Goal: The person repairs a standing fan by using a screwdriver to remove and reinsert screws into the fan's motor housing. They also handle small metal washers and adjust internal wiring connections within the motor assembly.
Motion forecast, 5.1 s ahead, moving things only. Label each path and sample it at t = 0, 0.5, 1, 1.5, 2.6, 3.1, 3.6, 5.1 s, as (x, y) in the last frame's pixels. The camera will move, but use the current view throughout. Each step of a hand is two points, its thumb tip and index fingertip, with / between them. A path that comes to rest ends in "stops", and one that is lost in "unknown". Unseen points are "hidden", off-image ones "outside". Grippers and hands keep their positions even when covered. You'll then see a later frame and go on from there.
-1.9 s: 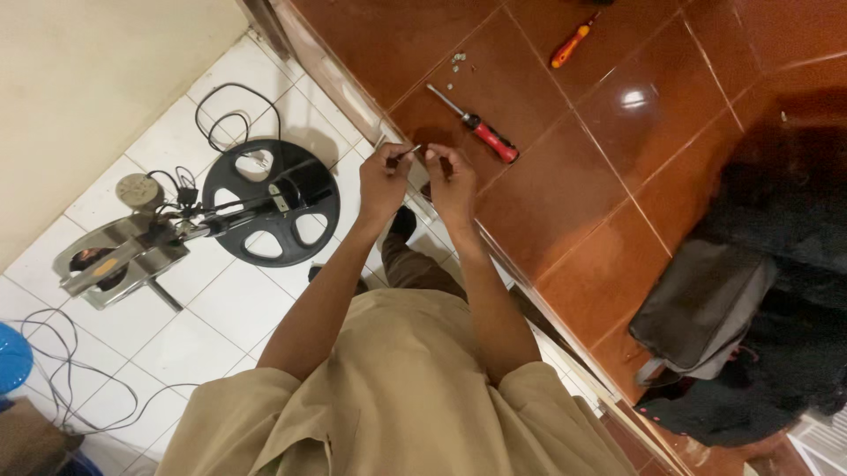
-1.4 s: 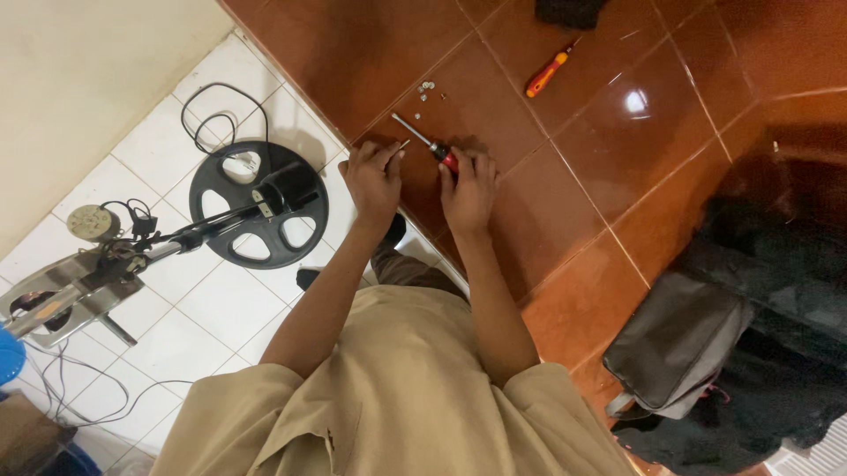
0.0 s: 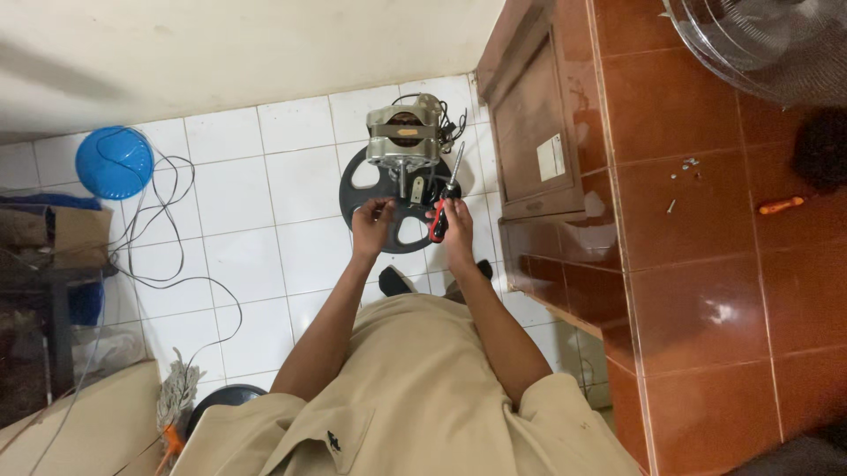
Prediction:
red and black screwdriver: (449, 198) (450, 190) (434, 192) (435, 191) (422, 198) (432, 197) (421, 189) (420, 164)
standing fan with exposed metal motor: (404, 136) (404, 136) (401, 138) (404, 107) (399, 103) (384, 118) (396, 119) (387, 72)
left hand: (392, 203)/(393, 201) (387, 193)/(390, 194) (384, 177)/(380, 158) (386, 179)/(381, 156) (380, 182)/(375, 165) (374, 183)/(358, 157) (382, 175)/(372, 147) (401, 117)/(370, 115)
right hand: (449, 200)/(443, 201) (452, 192)/(446, 193) (439, 187)/(433, 188) (432, 189)/(430, 194) (414, 201)/(414, 203) (418, 202)/(419, 202) (410, 193)/(411, 195) (407, 167)/(410, 168)

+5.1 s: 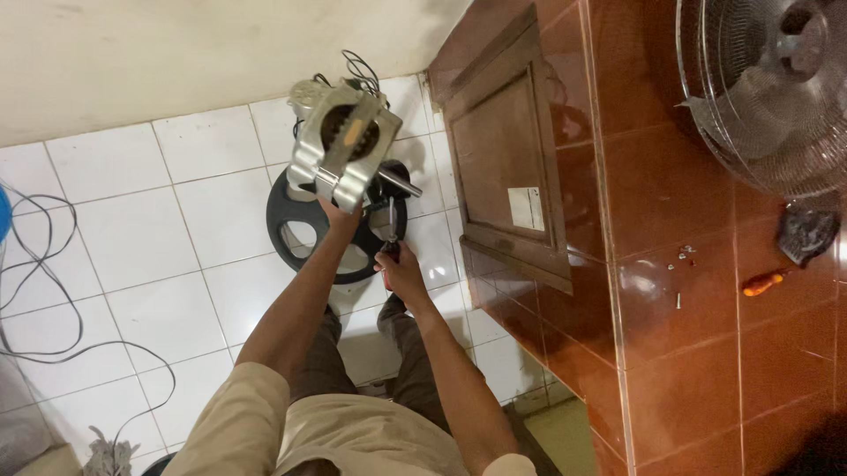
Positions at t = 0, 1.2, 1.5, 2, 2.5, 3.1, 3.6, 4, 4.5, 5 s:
red and black screwdriver: (393, 247) (395, 260) (371, 256) (352, 250) (356, 229) (378, 231) (387, 229) (387, 226) (373, 233) (374, 235)
standing fan with exposed metal motor: (344, 143) (285, 164) (266, 162) (248, 181) (259, 169) (268, 186) (271, 197) (273, 197) (285, 188) (281, 180)
left hand: (362, 180)/(322, 175) (327, 170)/(317, 162) (307, 179)/(302, 171) (295, 182)/(293, 168) (314, 176)/(312, 163) (279, 187)/(286, 156) (278, 159)/(290, 158) (279, 167)/(290, 161) (282, 171)/(291, 162) (301, 196)/(304, 173)
right hand: (379, 255)/(381, 254) (384, 268)/(387, 268) (362, 265)/(365, 266) (342, 260)/(350, 264) (347, 242)/(353, 234) (375, 244)/(373, 225) (384, 242)/(392, 226) (388, 239)/(392, 219) (371, 243)/(377, 226) (364, 241)/(376, 226)

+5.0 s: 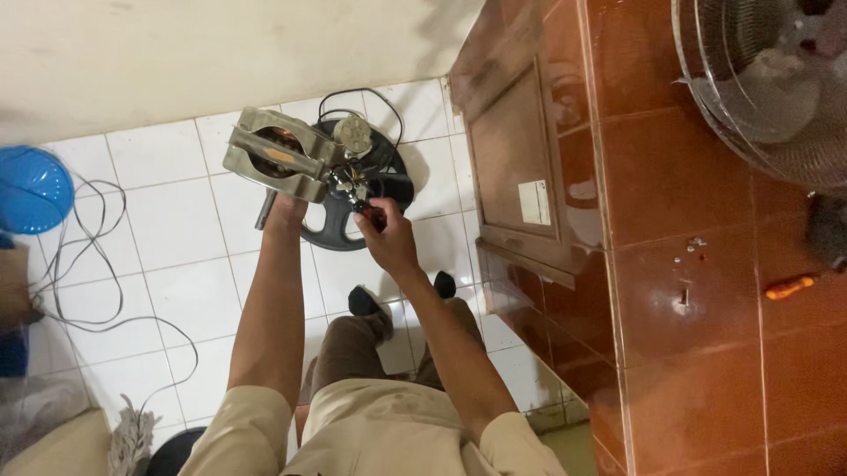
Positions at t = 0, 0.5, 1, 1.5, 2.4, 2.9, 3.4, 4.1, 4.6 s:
red and black screwdriver: (367, 212) (369, 194) (370, 197) (371, 195) (370, 197) (369, 197) (372, 202) (363, 211) (364, 211)
standing fan with exposed metal motor: (283, 156) (253, 137) (251, 124) (260, 132) (267, 145) (259, 145) (265, 155) (270, 178) (284, 179)
left hand: (302, 172)/(307, 151) (305, 167)/(289, 155) (307, 149)/(289, 136) (313, 155)/(293, 141) (314, 166)/(301, 156) (308, 169)/(296, 156) (312, 178)/(303, 166) (309, 193)/(305, 179) (317, 192)/(316, 176)
right hand: (355, 216)/(370, 204) (366, 204)/(376, 187) (370, 207)/(377, 189) (371, 205)/(378, 187) (370, 206)/(377, 188) (368, 208)/(376, 189) (370, 211)/(377, 192) (354, 218)/(367, 206) (359, 212)/(366, 226)

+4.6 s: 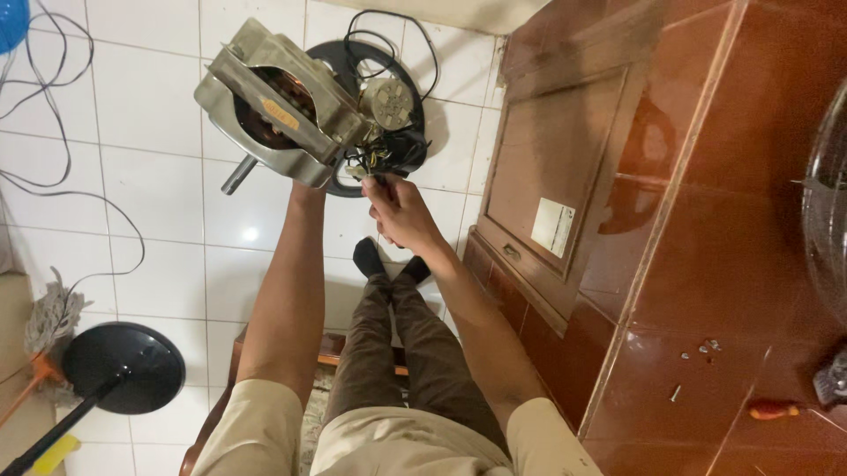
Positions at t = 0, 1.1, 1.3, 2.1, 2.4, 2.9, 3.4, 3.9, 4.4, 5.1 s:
red and black screwdriver: (376, 185) (384, 181) (384, 184) (380, 182) (379, 197) (381, 199) (375, 175) (384, 188) (381, 176) (402, 172)
standing fan with exposed metal motor: (282, 106) (299, 113) (301, 123) (283, 124) (279, 120) (288, 121) (292, 124) (294, 122) stops
left hand: (319, 137)/(323, 115) (286, 99)/(281, 68) (294, 101)/(292, 70) (300, 110)/(301, 82) (272, 99)/(276, 77) (263, 95)/(274, 79) (266, 95)/(280, 82) (294, 116)/(300, 100) (345, 153)/(337, 138) (343, 149)/(328, 135)
right hand: (369, 186)/(372, 204) (375, 188)/(390, 175) (374, 188)/(393, 185) (364, 181)/(376, 197) (366, 173)/(358, 193) (356, 193)/(369, 191) (365, 182)/(371, 159) (369, 199)/(368, 191) (364, 186)/(388, 170) (397, 179)/(411, 158)

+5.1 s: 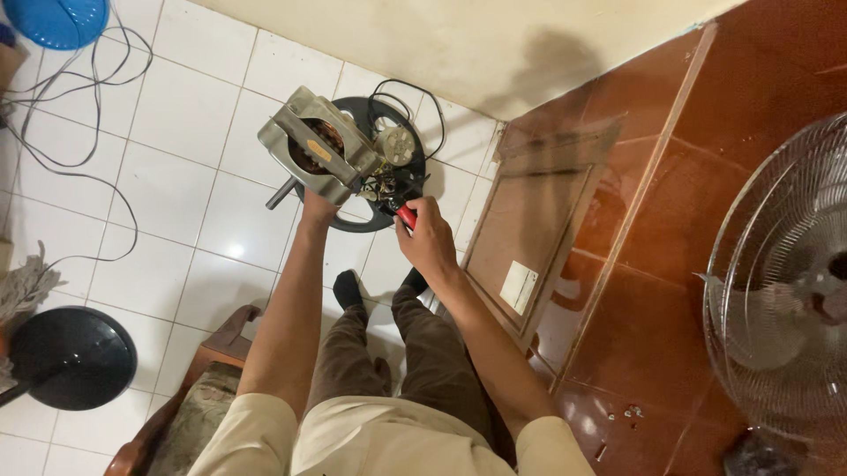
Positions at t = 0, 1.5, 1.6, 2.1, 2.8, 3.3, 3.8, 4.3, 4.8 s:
red and black screwdriver: (400, 212) (405, 194) (408, 196) (410, 206) (405, 189) (408, 216) (398, 207) (405, 225) (399, 239)
standing fan with exposed metal motor: (319, 144) (325, 136) (327, 135) (337, 132) (341, 133) (341, 147) (350, 153) (355, 155) (388, 124)
left hand: (352, 179)/(343, 164) (363, 167)/(357, 154) (363, 170)/(357, 160) (369, 170)/(360, 163) (367, 169)/(361, 162) (363, 170)/(360, 166) (358, 173)/(360, 169) (360, 175)/(359, 161) (379, 212)/(384, 202)
right hand: (395, 216)/(410, 202) (397, 202)/(411, 192) (399, 203)/(411, 200) (412, 190)/(399, 210) (397, 190)/(413, 201) (400, 196)/(403, 211) (386, 209)/(400, 213) (399, 201)/(388, 223) (392, 236)/(388, 240)

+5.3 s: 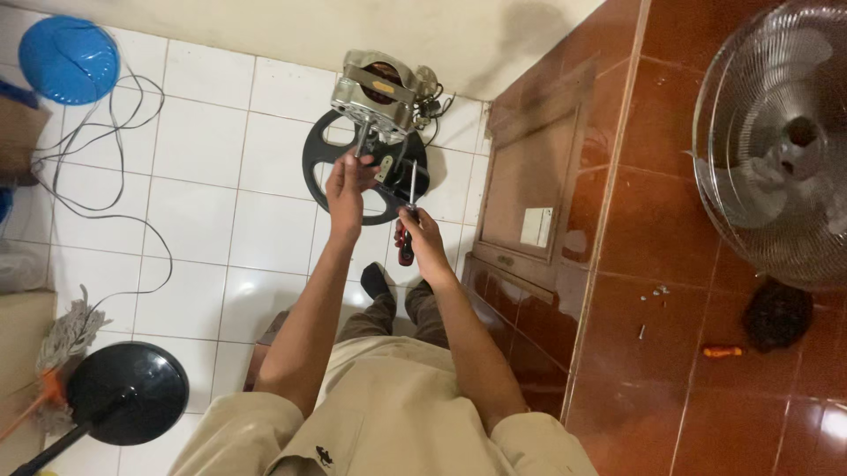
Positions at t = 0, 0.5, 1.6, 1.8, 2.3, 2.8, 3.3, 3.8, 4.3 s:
red and black screwdriver: (409, 218) (398, 222) (548, 276) (619, 315) (726, 386) (725, 405) (716, 378) stops
standing fan with exposed metal motor: (379, 93) (371, 94) (297, 78) stops
left hand: (351, 159)/(360, 149) (363, 155)/(373, 161) (562, 284)/(566, 282) (630, 315)/(628, 314) (730, 389)/(724, 381) (735, 408)/(735, 399) (675, 373)/(672, 367) (472, 303)/(471, 299) (376, 285)/(375, 281)
right hand: (403, 211)/(398, 215) (388, 214)/(387, 222) (554, 297)/(562, 284) (630, 332)/(641, 320) (738, 398)/(753, 399) (740, 410)/(753, 419) (717, 390)/(724, 390) (498, 314)/(502, 308) (398, 284)/(397, 273)

